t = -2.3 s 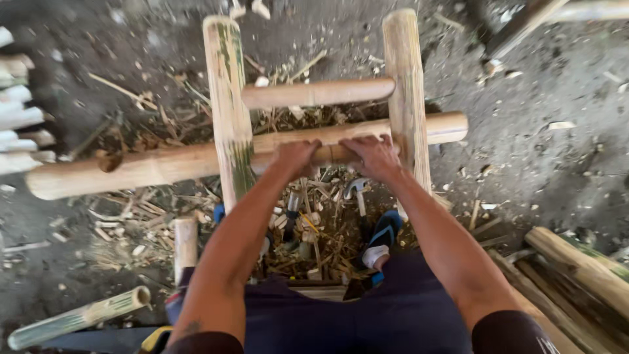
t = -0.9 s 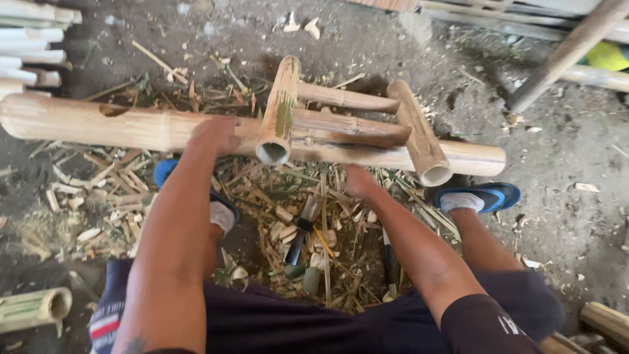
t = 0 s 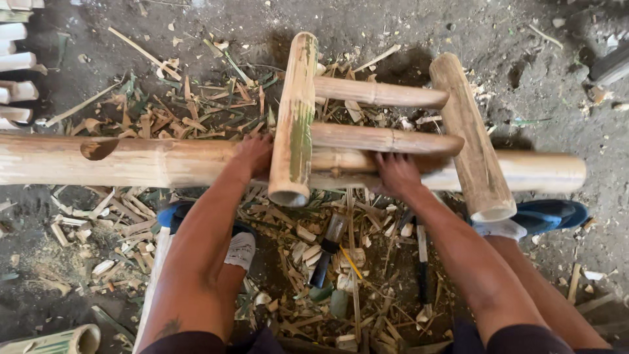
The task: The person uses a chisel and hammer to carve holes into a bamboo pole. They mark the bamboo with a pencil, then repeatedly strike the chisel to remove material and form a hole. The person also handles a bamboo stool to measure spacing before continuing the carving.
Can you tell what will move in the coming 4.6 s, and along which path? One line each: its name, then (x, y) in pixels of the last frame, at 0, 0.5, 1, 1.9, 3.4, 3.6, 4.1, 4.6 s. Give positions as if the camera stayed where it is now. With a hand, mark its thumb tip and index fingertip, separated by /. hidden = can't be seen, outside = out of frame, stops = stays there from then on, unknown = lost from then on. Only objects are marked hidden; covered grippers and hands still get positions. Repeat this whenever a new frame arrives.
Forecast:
ladder-like bamboo stool frame: (378, 126) (378, 126) (378, 126) (378, 126) (378, 126) (391, 139) (397, 137) (482, 123)
long bamboo pole with a hole: (280, 164) (289, 188) (296, 192) (286, 183) (292, 186) (285, 176) stops
yellow pencil: (350, 263) (350, 263) (354, 236) (364, 177) (400, 171) (417, 157) (379, 151) (419, 161)
left hand: (272, 168)/(276, 141) (271, 184)/(282, 160) (276, 137)/(277, 127) (275, 189)/(280, 173) (280, 197)/(279, 165) (290, 141)/(280, 153) (328, 144)/(293, 124) (331, 186)/(289, 118)
right hand: (371, 192)/(375, 145) (374, 212)/(380, 166) (349, 255)/(354, 245) (373, 207)/(376, 174) (392, 168)/(384, 175) (411, 137)/(387, 155) (372, 165)/(378, 142) (415, 140)/(419, 135)

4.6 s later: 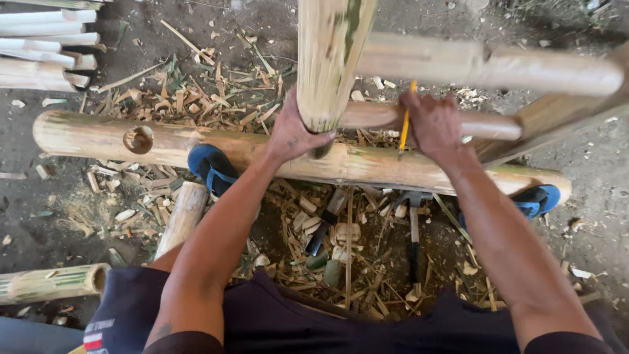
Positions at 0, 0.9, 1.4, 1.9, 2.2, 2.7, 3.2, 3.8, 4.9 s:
ladder-like bamboo stool frame: (452, 79) (449, 117) (441, 119) (443, 127) (447, 129) (445, 134) (439, 138) (443, 134) (457, 128)
yellow pencil: (406, 122) (338, 175) (327, 172) (329, 174) (329, 180) (324, 183) (320, 180) (329, 180) (310, 200)
left hand: (331, 136)/(302, 77) (346, 125)/(305, 42) (347, 134)/(315, 62) (345, 144)/(325, 59) (342, 146)/(323, 68) (342, 156)/(327, 74) (330, 158)/(337, 79) (341, 147)/(323, 68) (341, 142)/(314, 72)
right hand: (406, 113)/(409, 109) (324, 178)/(332, 156) (317, 170)/(327, 146) (326, 164)/(330, 151) (327, 167)/(330, 156) (317, 163)/(321, 142) (321, 147)/(317, 137) (330, 171)/(333, 159) (304, 208)/(301, 193)

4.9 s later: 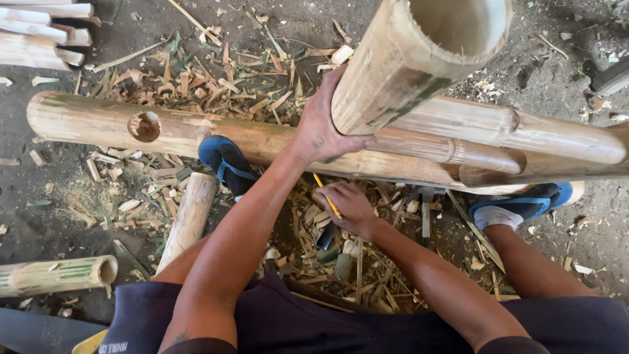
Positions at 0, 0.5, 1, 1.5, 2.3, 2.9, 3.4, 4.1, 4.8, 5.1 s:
ladder-like bamboo stool frame: (491, 128) (490, 135) (492, 135) (492, 137) (492, 138) (493, 131) (491, 121) (486, 87) (459, 61) (466, 51)
yellow pencil: (327, 196) (308, 185) (309, 188) (306, 183) (320, 183) (346, 182) (364, 163) (334, 130) (309, 102) (323, 115)
left hand: (375, 141)/(349, 63) (370, 147)/(345, 69) (373, 147)/(347, 69) (369, 153)/(345, 74) (369, 156)/(346, 78) (369, 149)/(347, 72) (372, 137)/(346, 63) (381, 108)/(354, 42) (381, 81)/(354, 24) (380, 69)/(351, 17)
right hand: (321, 203)/(317, 188) (303, 181)/(307, 172) (303, 187)/(307, 175) (301, 180)/(307, 168) (314, 182)/(314, 170) (338, 179)/(332, 168) (356, 163)/(353, 162) (368, 138)/(365, 138) (346, 98)/(345, 96) (349, 110)/(347, 107)

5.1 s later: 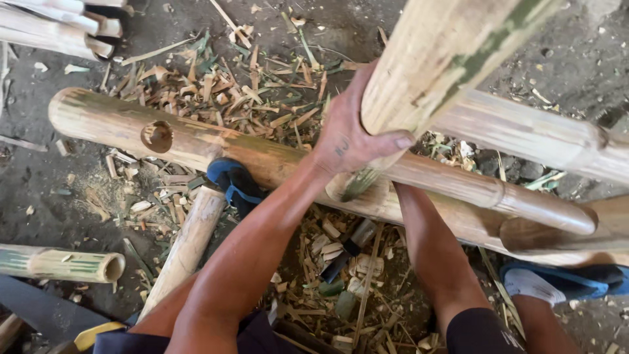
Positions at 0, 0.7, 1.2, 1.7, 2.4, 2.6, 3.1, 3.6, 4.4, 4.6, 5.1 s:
ladder-like bamboo stool frame: (536, 143) (557, 151) (554, 206) (492, 171) (456, 203) (428, 194) (432, 175) (427, 183) (424, 182) (434, 181) (428, 180)
yellow pencil: (350, 140) (383, 188) (411, 228) (489, 224) (546, 285) (503, 247) (518, 243) (509, 240) (507, 241) (511, 241) (504, 239)
left hand: (413, 145)/(390, 62) (404, 139)/(385, 62) (386, 193)/(371, 99) (414, 231)/(395, 222) (502, 256)/(559, 226) (524, 253)/(535, 240) (530, 240)/(532, 226) (526, 245)/(529, 228) (518, 246)/(507, 230) (523, 250)/(521, 232) (525, 248)/(525, 234)
right hand: (380, 136)/(379, 132) (381, 164)/(378, 156) (411, 211)/(399, 222) (472, 222)/(505, 198) (548, 270)/(551, 259) (492, 244)/(515, 223) (504, 243)/(520, 223) (506, 235)/(514, 219) (503, 233)/(510, 220) (500, 239)/(512, 222) (495, 234)/(506, 222)

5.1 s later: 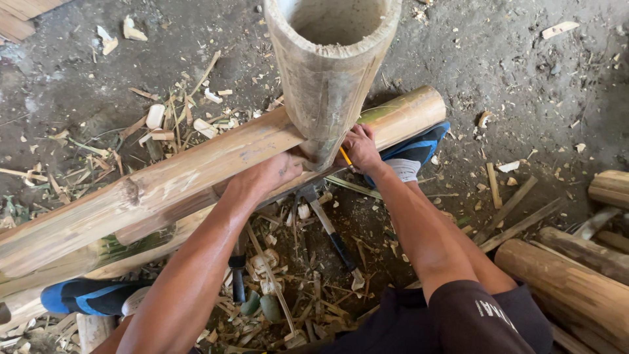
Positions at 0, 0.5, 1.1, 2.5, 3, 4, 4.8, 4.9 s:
ladder-like bamboo stool frame: (152, 189) (136, 186) (139, 189) (205, 204) (196, 197) (193, 159) (180, 156) (175, 155)
yellow pencil: (345, 156) (344, 141) (345, 149) (339, 185) (349, 172) (369, 145) hidden hidden
left hand: (299, 167)/(293, 157) (293, 174)/(286, 171) (301, 171)/(306, 157) (310, 168)/(300, 160) (312, 151)/(310, 151) (305, 161)/(299, 149) (301, 154)/(288, 144) (297, 149)/(288, 133)
right hand: (337, 159)/(335, 144) (339, 157)/(331, 135) (345, 168)/(339, 139) (336, 180)/(338, 178) (355, 150)/(355, 154) (378, 135)/(374, 145) (312, 86)/(312, 82) (311, 84)/(311, 79)

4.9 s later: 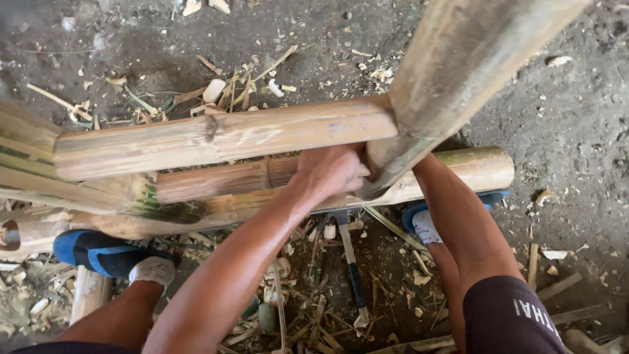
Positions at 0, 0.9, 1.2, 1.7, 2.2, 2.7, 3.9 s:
ladder-like bamboo stool frame: (226, 141) (203, 104) (216, 104) (231, 27) (254, 47) stops
long bamboo pole with a hole: (197, 211) (197, 211) (197, 211) (197, 211) (187, 203) (201, 209) (216, 197)
yellow pencil: hidden (412, 151) (400, 176) (364, 138) (214, 181) (234, 189) (297, 259)
chisel: (244, 266) (244, 266) (244, 266) (244, 266) (244, 266) (244, 266) (254, 251)
left hand: (350, 174)/(347, 155) (346, 173)/(334, 160) (321, 170)/(324, 129) (255, 104)/(273, 73) (167, 226)/(179, 175) (188, 239)/(184, 187) (266, 259)/(269, 231)
right hand: (378, 108)/(378, 102) (400, 151)/(397, 160) (384, 178)/(404, 154) (335, 140)/(374, 125) (221, 232)/(212, 183) (236, 235)/(230, 188) (350, 247)/(366, 232)

